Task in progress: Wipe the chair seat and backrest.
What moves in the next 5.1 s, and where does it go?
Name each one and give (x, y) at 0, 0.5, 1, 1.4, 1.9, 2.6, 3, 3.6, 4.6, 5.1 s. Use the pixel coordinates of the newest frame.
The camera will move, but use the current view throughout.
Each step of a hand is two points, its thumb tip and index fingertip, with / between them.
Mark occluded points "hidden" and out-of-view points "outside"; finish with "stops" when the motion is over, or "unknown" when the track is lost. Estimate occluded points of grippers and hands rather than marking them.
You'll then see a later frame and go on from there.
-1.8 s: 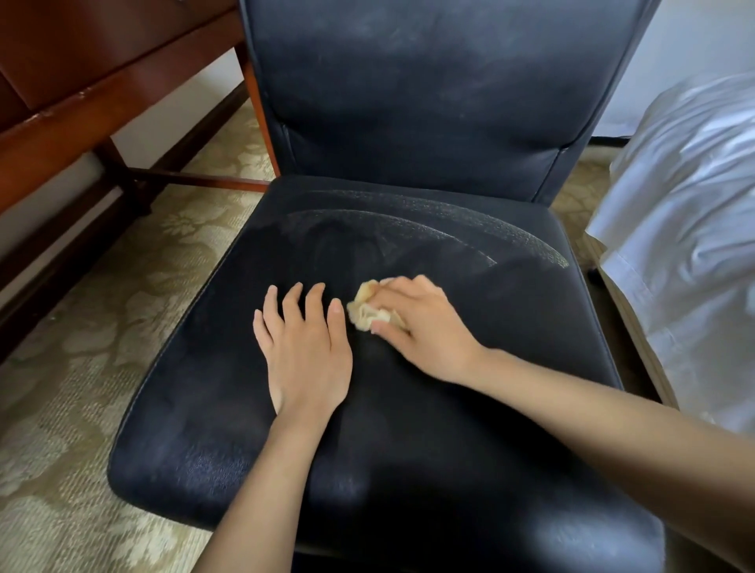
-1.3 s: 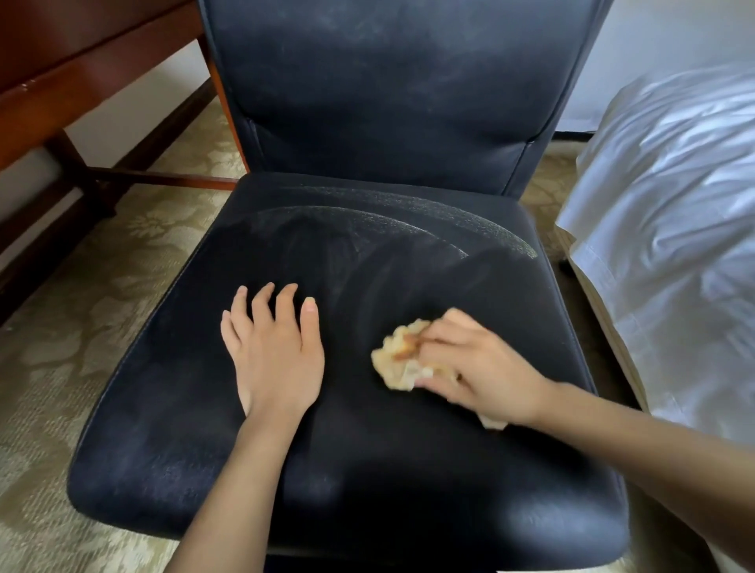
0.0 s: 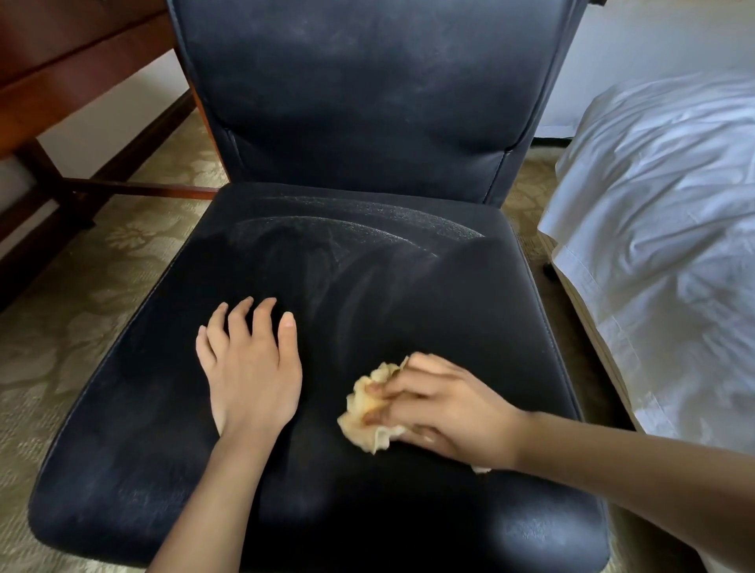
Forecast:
stained pale yellow cloth: (370, 411) (443, 233) (345, 312) (316, 374) (299, 235) (358, 375) (365, 298) (379, 225) (364, 193) (298, 233)
left hand: (279, 316)/(266, 299) (282, 316)/(267, 297) (278, 316)/(267, 294) (265, 313)/(262, 293) (269, 310)/(258, 290) (280, 312)/(264, 289) (313, 281)/(294, 256) (306, 275)/(285, 248) (213, 262)/(196, 245) (203, 259)/(180, 240)
right hand: (384, 429)/(379, 419) (447, 236)/(453, 235) (350, 326)/(351, 315) (332, 384)/(332, 375) (303, 241)/(303, 230) (370, 387)/(371, 384) (379, 312)/(378, 306) (384, 233)/(387, 229) (368, 198)/(373, 196) (310, 248)/(300, 241)

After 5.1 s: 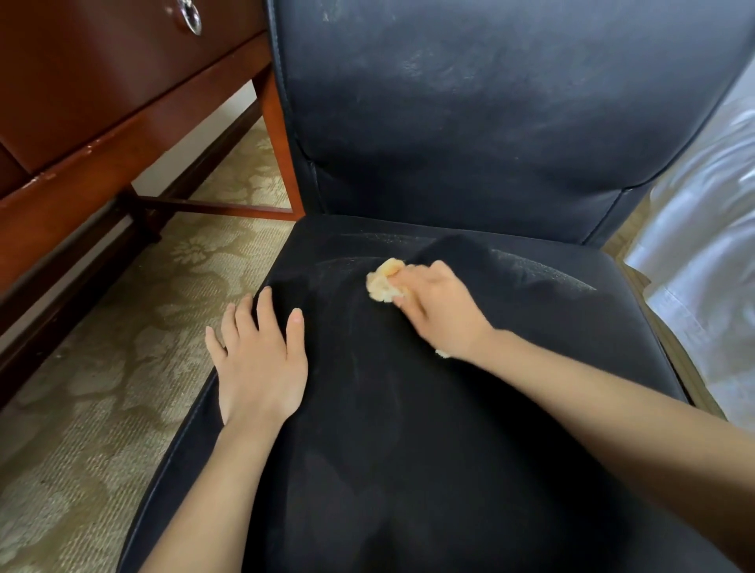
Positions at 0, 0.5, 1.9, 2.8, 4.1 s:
stained pale yellow cloth: (385, 281) (326, 333) (289, 290) (323, 213) (329, 245)
left hand: (290, 313)/(263, 286) (281, 311)/(265, 287) (281, 311)/(239, 275) (281, 310)/(237, 270) (282, 310)/(230, 271)
right hand: (397, 298)/(386, 289) (347, 338)/(336, 336) (317, 306)/(284, 286) (343, 216)/(323, 204) (354, 245)/(331, 236)

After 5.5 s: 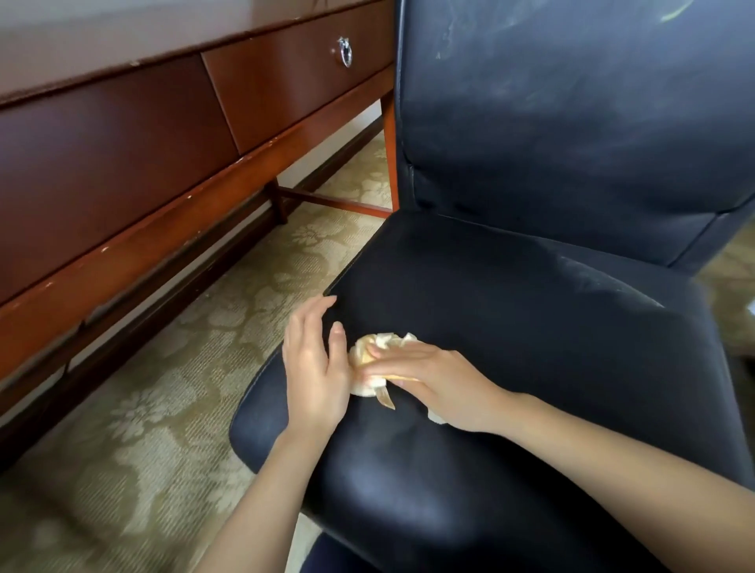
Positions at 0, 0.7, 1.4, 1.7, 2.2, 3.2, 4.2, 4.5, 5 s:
stained pale yellow cloth: (375, 360) outside (714, 381) (699, 480) outside (655, 513) outside outside outside
black leather swivel chair: (519, 289) (519, 289) (513, 304) (527, 311) (569, 317) (582, 355) (603, 422) stops
left hand: (333, 327)/(335, 299) (539, 564)/(507, 485) outside/(502, 497) (460, 537)/(463, 469) (493, 495)/(489, 435) (444, 479)/(455, 426) (427, 459)/(445, 417) (427, 461)/(446, 418) (439, 464)/(460, 431)
right hand: (394, 374)/(365, 384) outside (743, 413)/(725, 423) (724, 524)/(702, 475) outside (680, 555)/(659, 508) outside outside outside

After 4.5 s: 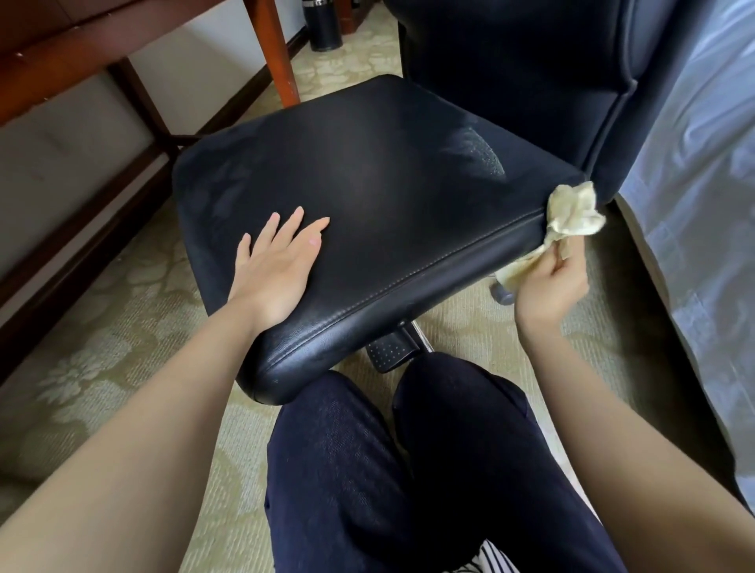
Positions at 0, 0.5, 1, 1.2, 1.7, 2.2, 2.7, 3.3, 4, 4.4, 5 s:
stained pale yellow cloth: (570, 215) (399, 269) (278, 347) (271, 375) (456, 281) (434, 232) (400, 242) (562, 195) (515, 231) (493, 208) (513, 231)
black leather swivel chair: (427, 162) (427, 162) (427, 162) (427, 162) (427, 162) (426, 167) (443, 143) (449, 146) (456, 151) stops
left hand: (304, 236)/(322, 214) (310, 229)/(334, 219) (305, 223)/(330, 213) (286, 237)/(317, 212) (292, 232)/(314, 211) (298, 240)/(312, 215) (327, 216)/(330, 187) (431, 215)/(417, 175) (437, 213)/(430, 191) (481, 199)/(477, 198) (461, 188)/(461, 184)
right hand: (554, 253)/(562, 217) (395, 295)/(393, 269) (241, 380)/(235, 384) (270, 395)/(266, 394) (473, 282)/(465, 289) (423, 249)/(425, 237) (422, 258)/(406, 243) (564, 209)/(574, 197) (519, 254)/(516, 238) (517, 224)/(513, 196) (611, 222)/(600, 219)

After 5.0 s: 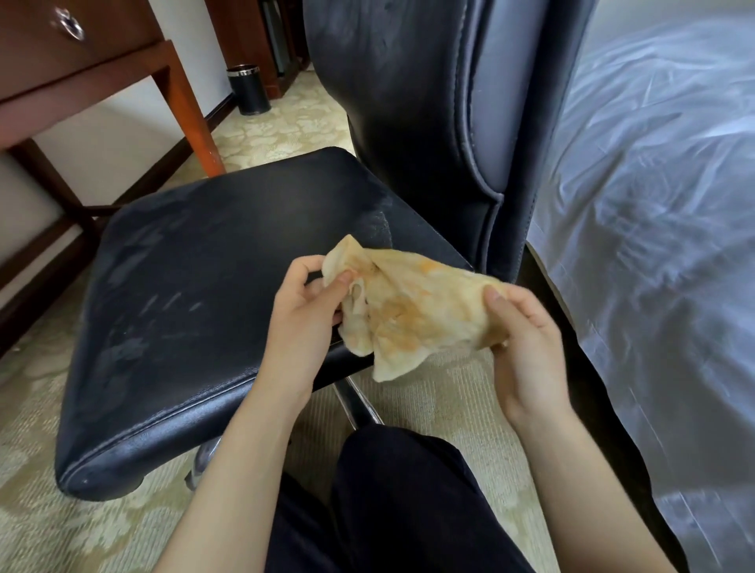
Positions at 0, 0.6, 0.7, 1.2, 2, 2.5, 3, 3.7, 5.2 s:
stained pale yellow cloth: (407, 307) (429, 280) (414, 288) (468, 258) (365, 244) (369, 198) (382, 282) (370, 179) (443, 264)
left hand: (352, 274)/(354, 268) (420, 313)/(432, 279) (413, 314)/(435, 286) (403, 291)/(413, 259) (317, 264)/(308, 233) (321, 265)/(312, 235) (319, 265)/(308, 237) (321, 265)/(311, 237) (305, 272)/(304, 245)
right hand: (490, 291)/(480, 289) (434, 264)/(436, 247) (416, 290)/(421, 250) (465, 270)/(478, 239) (388, 243)/(358, 236) (385, 203)/(369, 196) (416, 297)/(383, 286) (378, 200)/(372, 189) (388, 299)/(426, 254)

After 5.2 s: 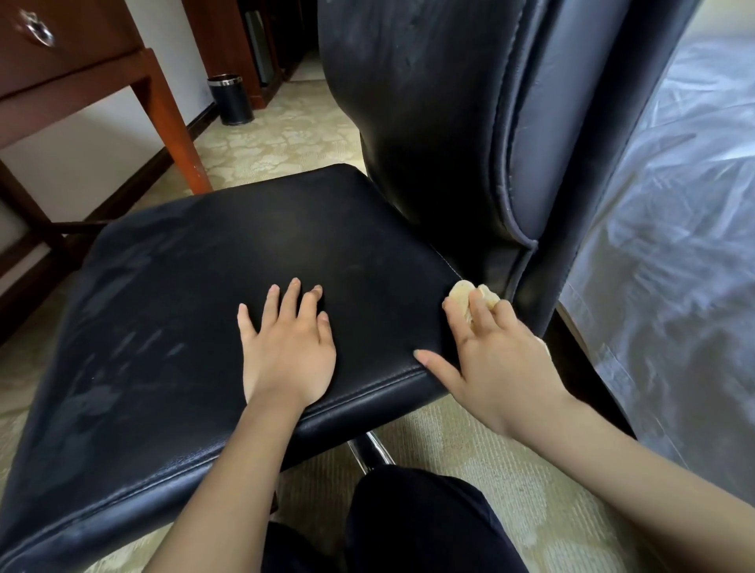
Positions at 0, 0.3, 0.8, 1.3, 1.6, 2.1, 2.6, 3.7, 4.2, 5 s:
stained pale yellow cloth: (474, 300) (435, 250) (409, 253) (464, 312) (497, 291) (433, 381) (506, 315) (509, 327) (452, 369) (503, 302)
left hand: (315, 309)/(311, 277) (321, 307)/(315, 274) (324, 304)/(315, 275) (320, 304)/(315, 276) (321, 305)/(316, 277) (320, 305)/(315, 277) (321, 304)/(316, 277) (324, 304)/(317, 277) (324, 303)/(318, 277) (330, 302)/(321, 275)
right hand: (416, 342)/(450, 286) (364, 259)/(393, 242) (337, 256)/(341, 270) (458, 339)/(435, 313) (505, 308)/(480, 291) (444, 411)/(419, 384) (512, 323)/(506, 293) (509, 336)/(511, 310) (423, 409)/(422, 376) (509, 339)/(500, 298)

